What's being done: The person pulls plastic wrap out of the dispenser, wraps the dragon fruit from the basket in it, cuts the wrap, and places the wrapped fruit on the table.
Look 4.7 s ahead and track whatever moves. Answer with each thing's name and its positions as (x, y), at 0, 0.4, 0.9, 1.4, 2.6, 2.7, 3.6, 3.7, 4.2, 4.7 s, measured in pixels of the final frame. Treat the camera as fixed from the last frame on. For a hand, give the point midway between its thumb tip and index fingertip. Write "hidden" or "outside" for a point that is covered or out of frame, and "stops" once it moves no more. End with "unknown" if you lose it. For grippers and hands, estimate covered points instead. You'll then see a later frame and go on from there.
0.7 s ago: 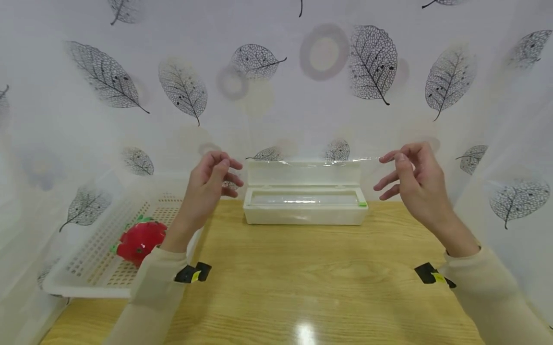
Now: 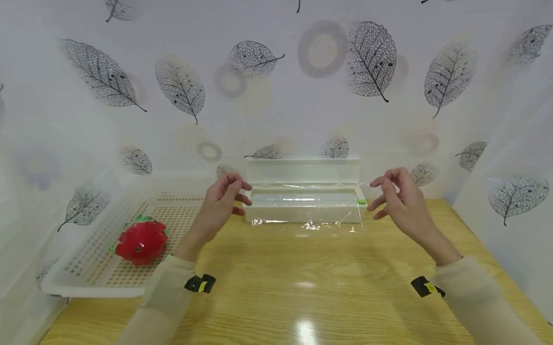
clear plastic wrap sheet: (306, 204) (306, 219) (308, 235) (310, 244) (312, 255) (312, 257) (310, 262) stops
left hand: (242, 184) (248, 198) (255, 220) (259, 234) (249, 279) (249, 285) (243, 307) (241, 309) (256, 281) (258, 284)
right hand: (383, 181) (375, 196) (369, 217) (369, 234) (387, 292) (387, 298) (390, 313) (392, 310) (360, 235) (354, 230)

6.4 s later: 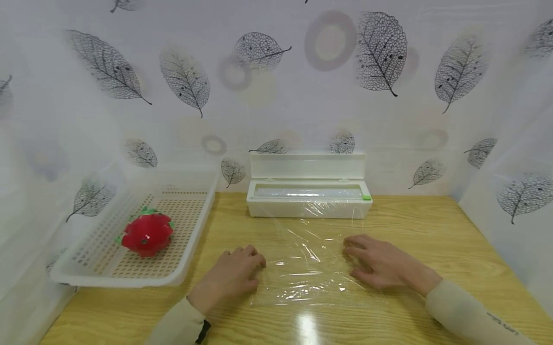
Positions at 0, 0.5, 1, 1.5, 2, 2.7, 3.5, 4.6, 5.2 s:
left hand: (260, 275) (260, 276) (259, 275) (260, 276) (255, 276) (247, 274) (256, 243) (209, 201) (178, 210)
right hand: (347, 263) (351, 260) (362, 260) (362, 267) stops

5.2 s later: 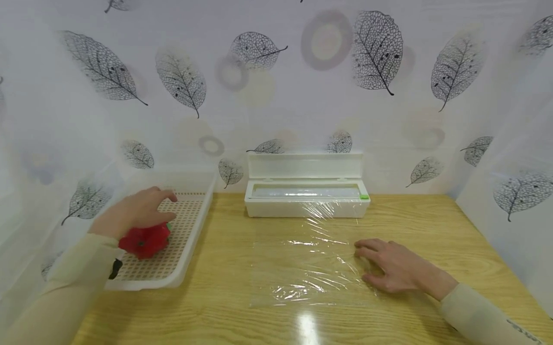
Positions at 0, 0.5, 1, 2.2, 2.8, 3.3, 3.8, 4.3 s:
red dragon fruit with green tips: (145, 236) (146, 236) (158, 224) (173, 207) stops
left hand: (175, 211) (162, 237) (171, 221) (184, 210) (187, 208) stops

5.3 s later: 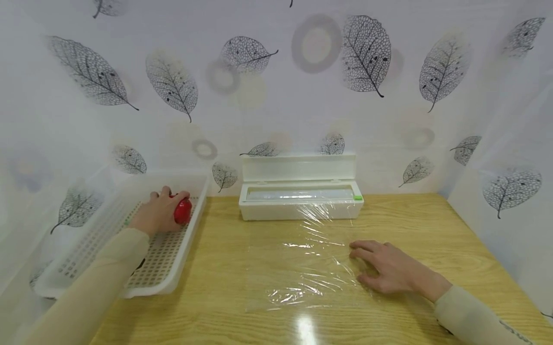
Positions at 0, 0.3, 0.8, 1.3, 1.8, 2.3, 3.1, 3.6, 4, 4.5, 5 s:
red dragon fruit with green tips: (169, 210) (169, 210) (165, 206) (160, 198) (155, 188) (156, 180) (171, 176) (184, 178) (196, 184) (216, 190) (233, 205)
left hand: (184, 211) (184, 210) (183, 207) (175, 200) (169, 192) (171, 184) (187, 182) (200, 186) (212, 192) (233, 200) (249, 212)

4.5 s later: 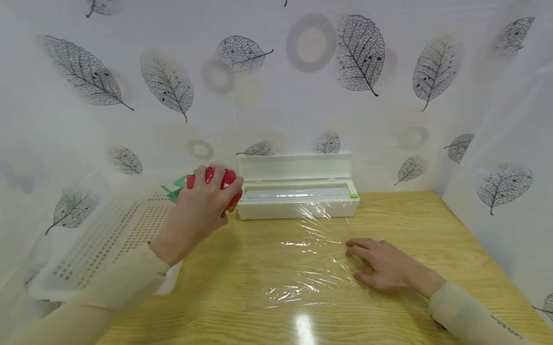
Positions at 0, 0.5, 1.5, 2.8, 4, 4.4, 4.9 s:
red dragon fruit with green tips: (213, 190) (229, 204) (272, 227) (301, 232) (300, 237) stops
left hand: (229, 199) (245, 212) (287, 231) (320, 233) (313, 236) (302, 226) (254, 301)

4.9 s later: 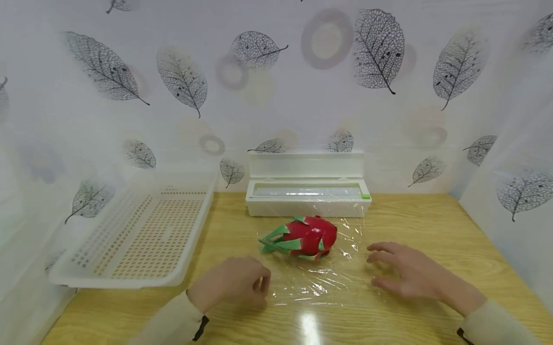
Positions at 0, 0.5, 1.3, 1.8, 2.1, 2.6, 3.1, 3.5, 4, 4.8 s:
clear plastic wrap sheet: (311, 261) (311, 261) (311, 261) (311, 261) (311, 261) (311, 261) (311, 261) (313, 262) (312, 253) (312, 239)
red dragon fruit with green tips: (308, 237) (308, 237) (310, 236) (320, 238) stops
left hand: (263, 298) (298, 244) (323, 241) (335, 243) (334, 245) (323, 246) (260, 308) (256, 306) (255, 288) (255, 257)
right hand: (369, 273) (366, 280) (369, 286) (368, 286) (368, 286) (370, 286) (376, 303) (376, 306) (379, 292) (379, 263)

